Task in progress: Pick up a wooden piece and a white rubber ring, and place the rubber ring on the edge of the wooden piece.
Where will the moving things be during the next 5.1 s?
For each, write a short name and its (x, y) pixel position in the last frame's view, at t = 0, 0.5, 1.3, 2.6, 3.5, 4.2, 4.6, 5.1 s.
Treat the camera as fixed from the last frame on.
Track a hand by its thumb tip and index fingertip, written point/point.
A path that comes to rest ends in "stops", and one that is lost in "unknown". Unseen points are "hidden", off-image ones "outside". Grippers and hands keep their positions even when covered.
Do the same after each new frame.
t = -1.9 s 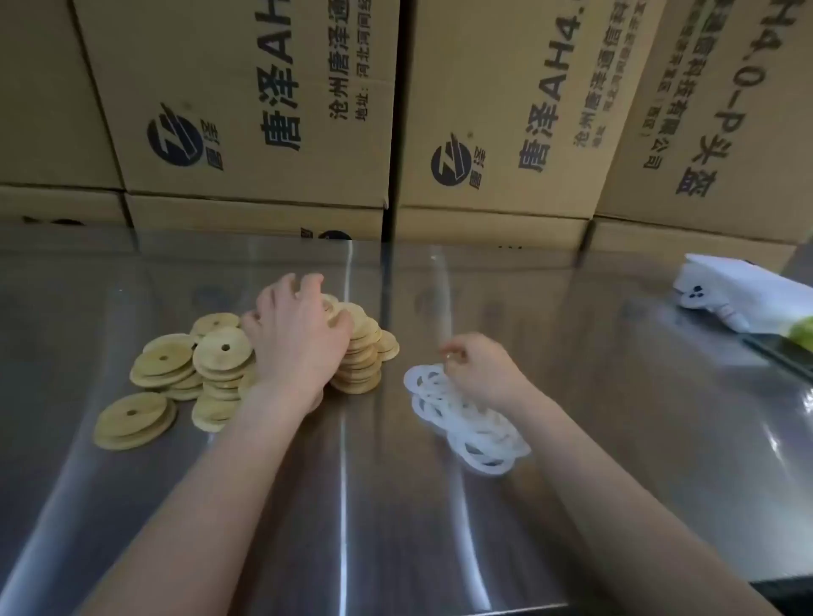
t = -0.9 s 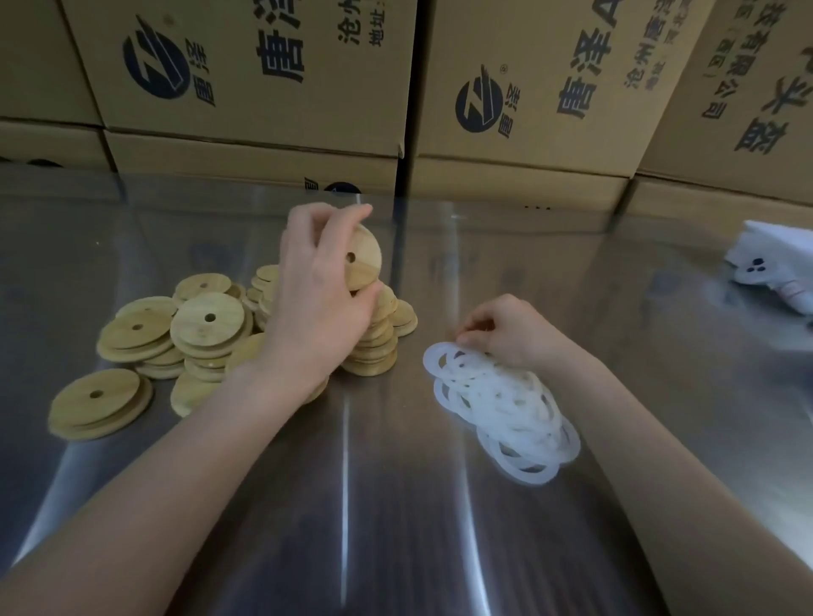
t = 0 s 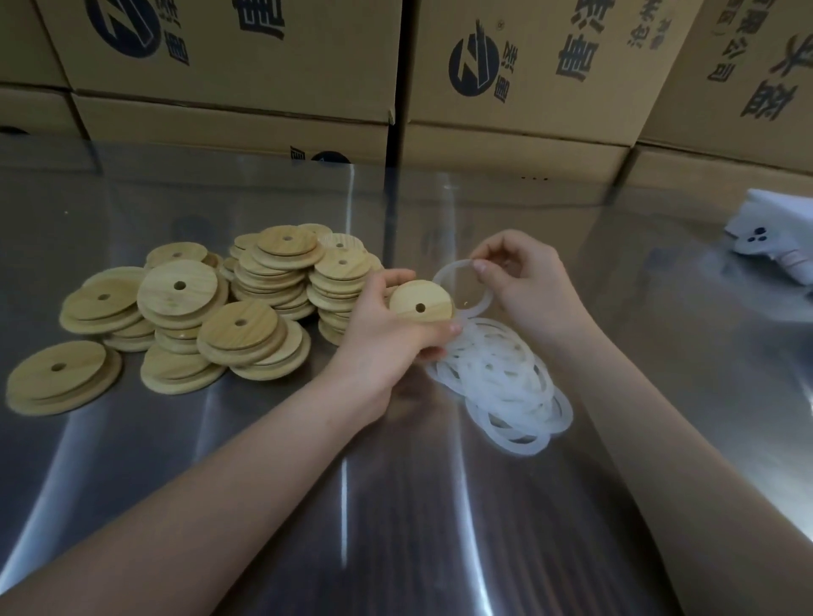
round wooden lid with hole: (420, 307) (418, 308) (431, 307) (425, 300) (424, 290) (423, 294) (420, 306) (410, 292)
white rubber ring: (462, 290) (468, 264) (431, 307) (430, 305) (429, 299) (428, 301) (422, 308) (412, 295)
left hand: (464, 329)/(426, 274) (427, 317)/(421, 273) (442, 298)/(443, 272) (417, 289)/(414, 286) (412, 282)/(407, 288) (409, 292)/(394, 302) (422, 296)/(433, 258) (406, 283)/(419, 257)
right hand: (473, 260)/(471, 263) (495, 236)/(491, 236) (444, 272)/(442, 272) (447, 272)/(445, 276) (448, 270)/(447, 274) (448, 271)/(446, 273) (443, 276)/(438, 281) (434, 275)/(425, 265)

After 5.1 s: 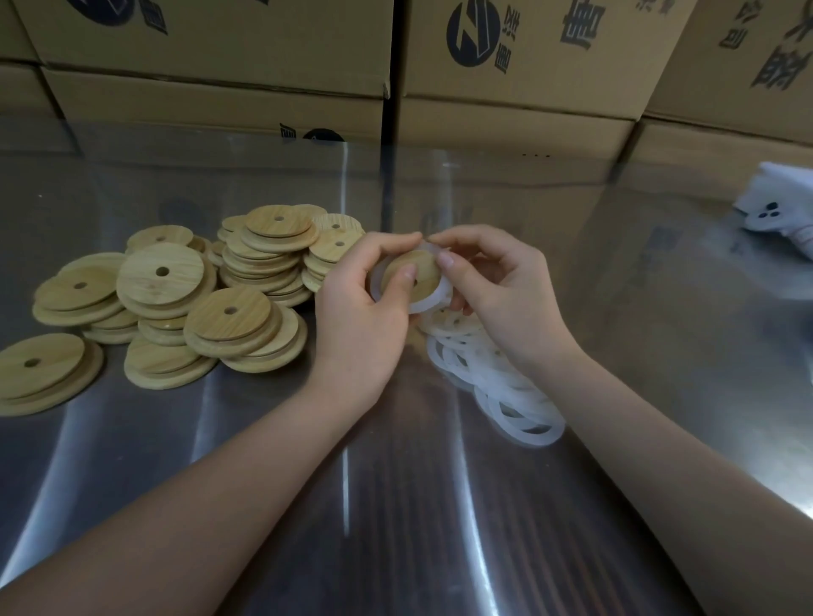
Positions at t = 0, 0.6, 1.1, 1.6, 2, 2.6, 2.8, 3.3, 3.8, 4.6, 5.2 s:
round wooden lid with hole: (413, 274) (392, 256) (395, 259) (401, 260) (397, 263) (390, 253) (391, 253) (392, 254) (396, 252) stops
white rubber ring: (415, 277) (409, 264) (405, 264) (409, 265) (403, 267) (396, 263) (396, 262) (396, 264) (401, 257) (402, 257) (401, 263)
left hand: (409, 265)/(423, 235) (416, 258)/(418, 226) (411, 266)/(413, 225) (418, 265)/(419, 222) (409, 275)/(412, 228) (404, 266)/(403, 239) (400, 269)/(401, 247) (395, 275)/(407, 249) (415, 249)/(413, 219) (409, 264)/(419, 225) (415, 268)/(418, 229)

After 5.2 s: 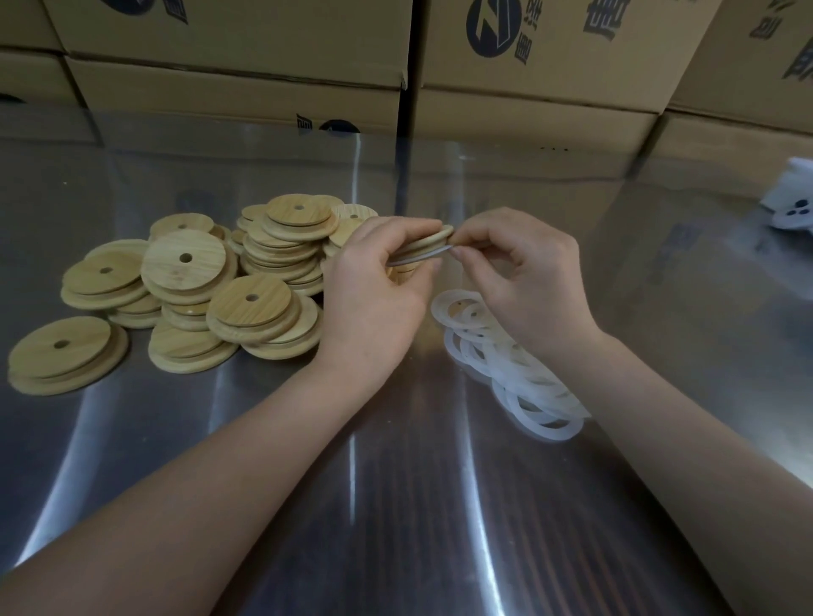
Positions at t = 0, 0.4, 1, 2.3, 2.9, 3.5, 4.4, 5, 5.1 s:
left hand: (436, 259)/(440, 220) (428, 234)/(432, 211) (438, 254)/(443, 219) (422, 234)/(425, 224) (441, 254)/(446, 221) (439, 264)/(444, 226) (439, 262)/(447, 224) (442, 256)/(444, 217) (443, 257)/(444, 218)
right hand: (463, 243)/(458, 243) (455, 237)/(457, 226) (470, 231)/(468, 236) (454, 238)/(458, 235) (465, 233)/(465, 240) stops

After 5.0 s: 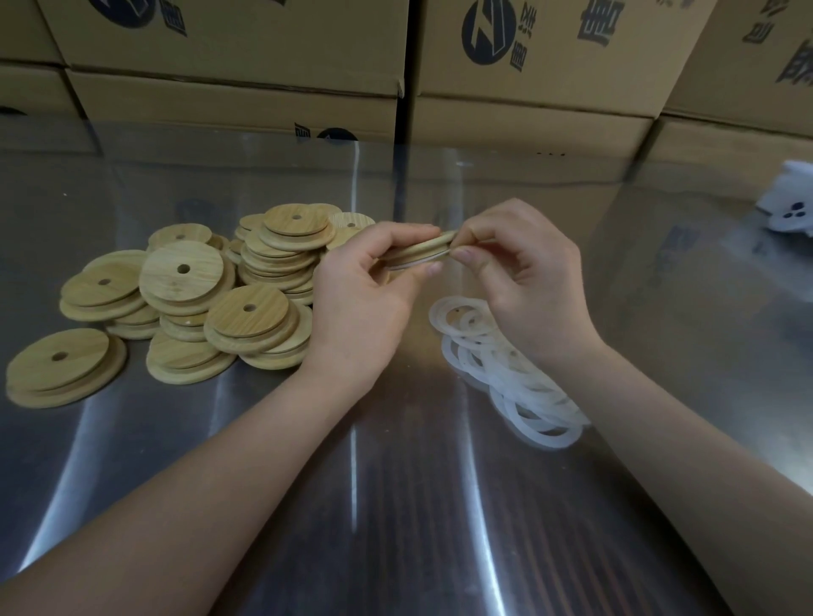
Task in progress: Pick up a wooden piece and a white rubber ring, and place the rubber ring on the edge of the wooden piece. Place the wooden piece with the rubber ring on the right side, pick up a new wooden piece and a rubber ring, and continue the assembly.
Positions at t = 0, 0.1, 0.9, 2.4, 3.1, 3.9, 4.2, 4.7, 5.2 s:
round wooden lid with hole: (419, 249) (420, 249) (431, 265) (427, 265) (433, 268) (426, 270) (422, 273) (439, 251) (542, 238)
white rubber ring: (420, 255) (421, 255) (431, 267) (427, 267) (433, 269) (426, 271) (422, 275) (439, 253) (542, 240)
left hand: (438, 265)/(439, 226) (439, 265)/(439, 227) (426, 252)/(429, 230) (409, 254)/(421, 210) (421, 258)/(426, 218) (410, 257)/(422, 233) (406, 259)/(419, 239) (414, 254)/(406, 212) (424, 297)/(449, 292)
right hand: (465, 247)/(460, 252) (465, 247)/(460, 251) (458, 237)/(457, 236) (463, 254)/(463, 231) (472, 253)/(509, 222) (453, 247)/(443, 235) (448, 256)/(439, 241) (462, 246)/(475, 220) (549, 241)/(560, 231)

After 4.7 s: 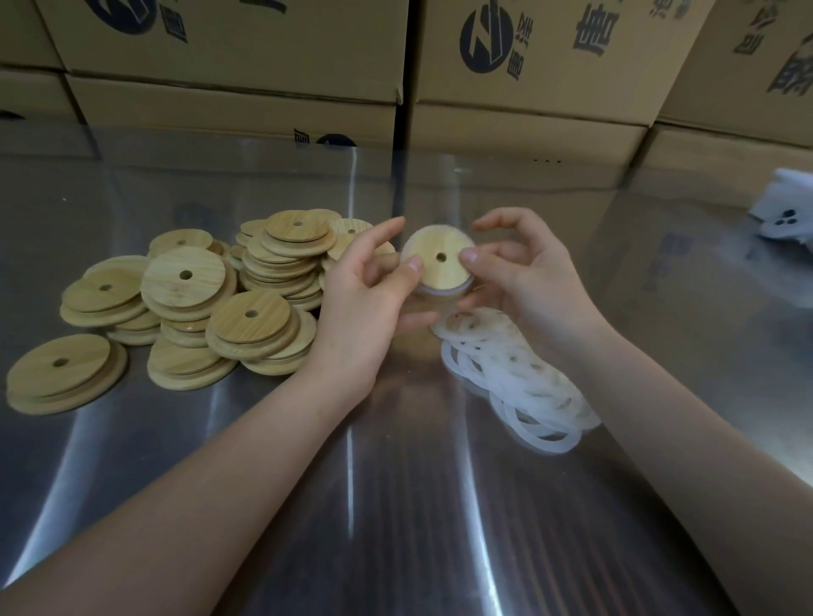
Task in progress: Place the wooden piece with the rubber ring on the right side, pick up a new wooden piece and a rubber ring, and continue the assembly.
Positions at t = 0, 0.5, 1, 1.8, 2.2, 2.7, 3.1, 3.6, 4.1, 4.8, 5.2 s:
round wooden lid with hole: (440, 258) (541, 244) (555, 261) (553, 266) (539, 270) (551, 272) (562, 269) (588, 263) stops
white rubber ring: (440, 260) (541, 247) (555, 263) (553, 267) (539, 271) (551, 273) (562, 271) (588, 266) stops
round wooden lid with hole: (343, 246) (343, 246) (343, 246) (343, 246) (343, 246) (343, 246) (357, 251) (370, 255) (377, 248) (391, 233) (406, 241)
white rubber ring: hidden hidden hidden hidden hidden hidden hidden hidden (468, 325) (465, 308) (471, 275)
left hand: (415, 261)/(407, 219) (424, 303)/(449, 298) (431, 312)/(460, 310) (435, 316)/(464, 315) (435, 315)/(463, 315) (437, 313)/(467, 314) (393, 274)/(413, 261) (375, 278)/(372, 246) (381, 271)/(388, 245) (374, 230)/(388, 199) (375, 245)/(392, 215)
right hand: (462, 253)/(474, 228) (547, 247)/(557, 238) (553, 259)/(568, 253) (559, 264)/(570, 261) (524, 274)/(514, 269) (534, 279)/(534, 267) (542, 268)/(531, 259) (480, 286)/(473, 289) (468, 307)/(475, 309) (471, 284)/(476, 288) (487, 244)/(489, 247)

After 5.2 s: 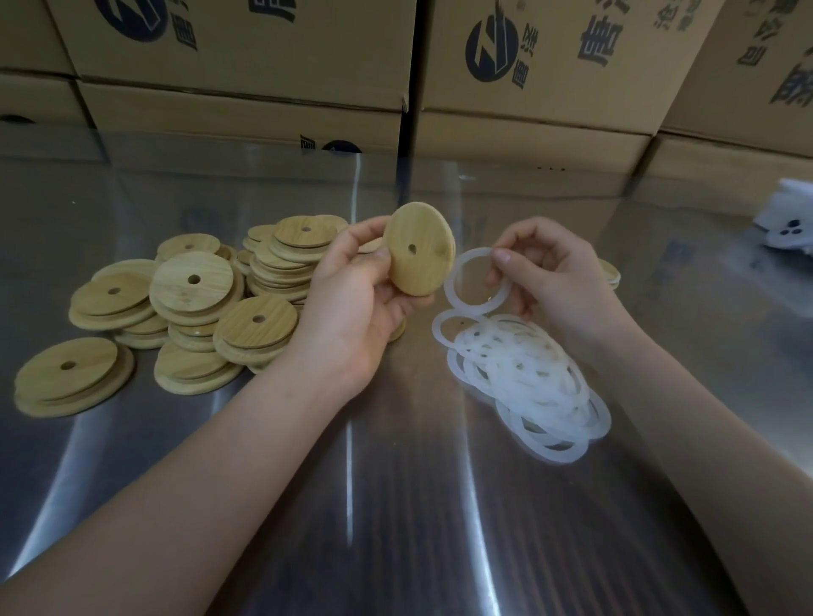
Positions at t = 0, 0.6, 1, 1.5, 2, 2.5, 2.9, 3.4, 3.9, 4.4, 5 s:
round wooden lid with hole: (418, 249) (408, 272) (413, 272) (436, 286) (450, 291) (440, 283) (433, 283) (427, 284) (437, 275) (441, 281) (432, 297)
white rubber ring: (478, 282) (478, 271) (501, 248) (461, 290) (453, 294) (450, 290) (442, 290) (438, 285) (442, 283) (442, 282) (432, 299)
left hand: (383, 252)/(400, 222) (429, 252)/(437, 243) (404, 246)/(427, 247) (435, 226)/(489, 264) (460, 293)/(479, 262) (458, 280)/(455, 228) (444, 267)/(444, 247) (431, 263)/(436, 253) (427, 268)/(428, 261) (420, 254)/(421, 251) (440, 280)/(457, 255)
right hand: (494, 251)/(496, 255) (500, 246)/(501, 250) (525, 221)/(526, 224) (481, 253)/(482, 254) (469, 258)/(473, 256) (470, 261)/(471, 258) (465, 261)/(468, 262) (463, 263)/(464, 263) (467, 258)/(467, 259) (466, 261)/(463, 260) (457, 272)/(454, 275)

